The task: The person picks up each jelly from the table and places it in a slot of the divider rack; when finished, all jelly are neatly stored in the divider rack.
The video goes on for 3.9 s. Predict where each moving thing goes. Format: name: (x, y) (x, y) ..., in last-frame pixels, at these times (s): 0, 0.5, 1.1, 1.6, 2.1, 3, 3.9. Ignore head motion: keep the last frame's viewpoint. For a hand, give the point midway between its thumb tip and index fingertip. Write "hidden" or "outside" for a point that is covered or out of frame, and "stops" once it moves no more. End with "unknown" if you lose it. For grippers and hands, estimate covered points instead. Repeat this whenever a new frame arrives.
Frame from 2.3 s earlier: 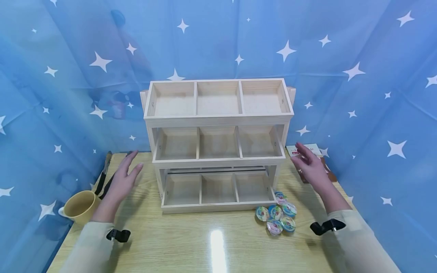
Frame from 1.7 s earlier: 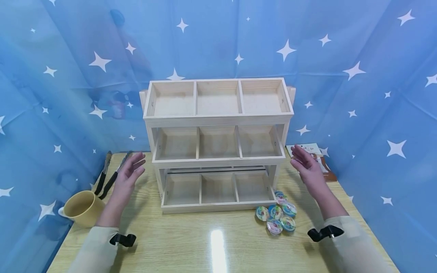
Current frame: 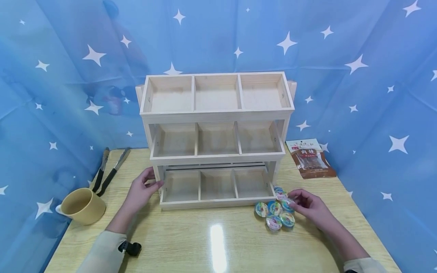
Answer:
jelly cup with blue lid: (287, 205) (288, 204) (288, 205) (294, 207) (285, 194) (241, 187) (198, 188)
right hand: (295, 200) (294, 202) (295, 203) (302, 203) (292, 190) (248, 184) (202, 186)

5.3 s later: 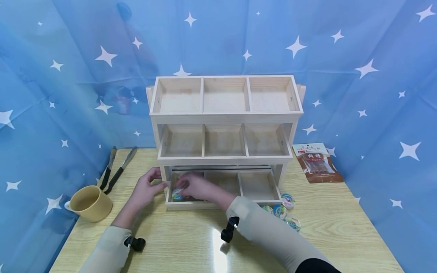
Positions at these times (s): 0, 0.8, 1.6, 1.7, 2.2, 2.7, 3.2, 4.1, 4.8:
yellow jelly cup: (293, 224) (293, 224) (293, 224) (293, 224) (293, 224) (293, 224) (292, 220) (298, 221) (283, 203)
right hand: (182, 192) (197, 187) (252, 198) (259, 199) (280, 206) (292, 215) (295, 221) (298, 223) (283, 206)

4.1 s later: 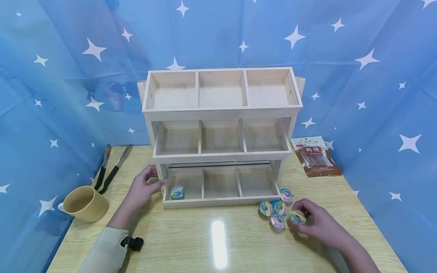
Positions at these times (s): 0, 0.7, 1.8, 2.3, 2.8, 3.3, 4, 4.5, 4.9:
yellow jelly cup: (297, 217) (282, 200) (236, 189) (215, 186) (196, 184) (192, 188) stops
right hand: (297, 219) (282, 202) (236, 193) (215, 191) (197, 189) (192, 190) (192, 190) (194, 189) (210, 190)

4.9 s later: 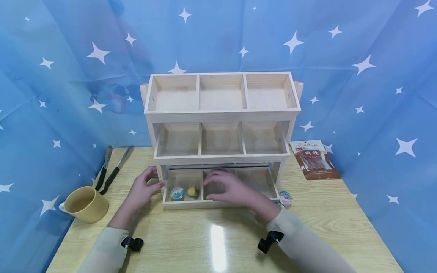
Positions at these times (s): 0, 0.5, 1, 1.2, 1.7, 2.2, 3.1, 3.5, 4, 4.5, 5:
pink jelly cup: (285, 199) (285, 199) (285, 199) (285, 199) (286, 198) (286, 199) (285, 193) (269, 191) (244, 190) (224, 189) (213, 188)
right hand: (210, 192) (250, 195) (284, 194) (290, 196) (289, 199) (289, 199) (290, 195) (273, 194) (248, 193) (228, 191) (217, 191)

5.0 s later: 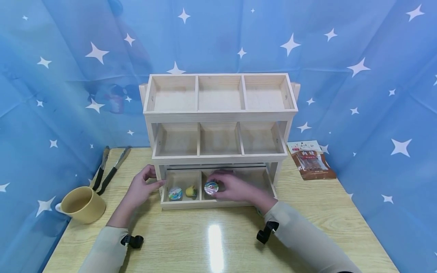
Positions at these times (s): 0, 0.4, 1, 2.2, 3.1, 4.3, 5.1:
right hand: (215, 190) (212, 192) (213, 191) (241, 192) (279, 206) (282, 209) (282, 209)

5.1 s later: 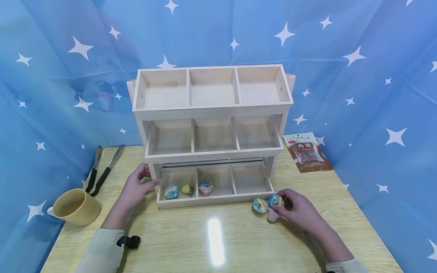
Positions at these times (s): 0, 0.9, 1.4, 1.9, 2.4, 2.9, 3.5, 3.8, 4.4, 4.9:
yellow jelly cup: (276, 202) (278, 201) (281, 190) (262, 186) (240, 185) (224, 183) (220, 184) (219, 185) (222, 188) (222, 188)
right hand: (279, 204) (282, 203) (284, 192) (266, 187) (246, 185) (229, 184) (224, 186) (224, 186) (224, 185) (230, 184)

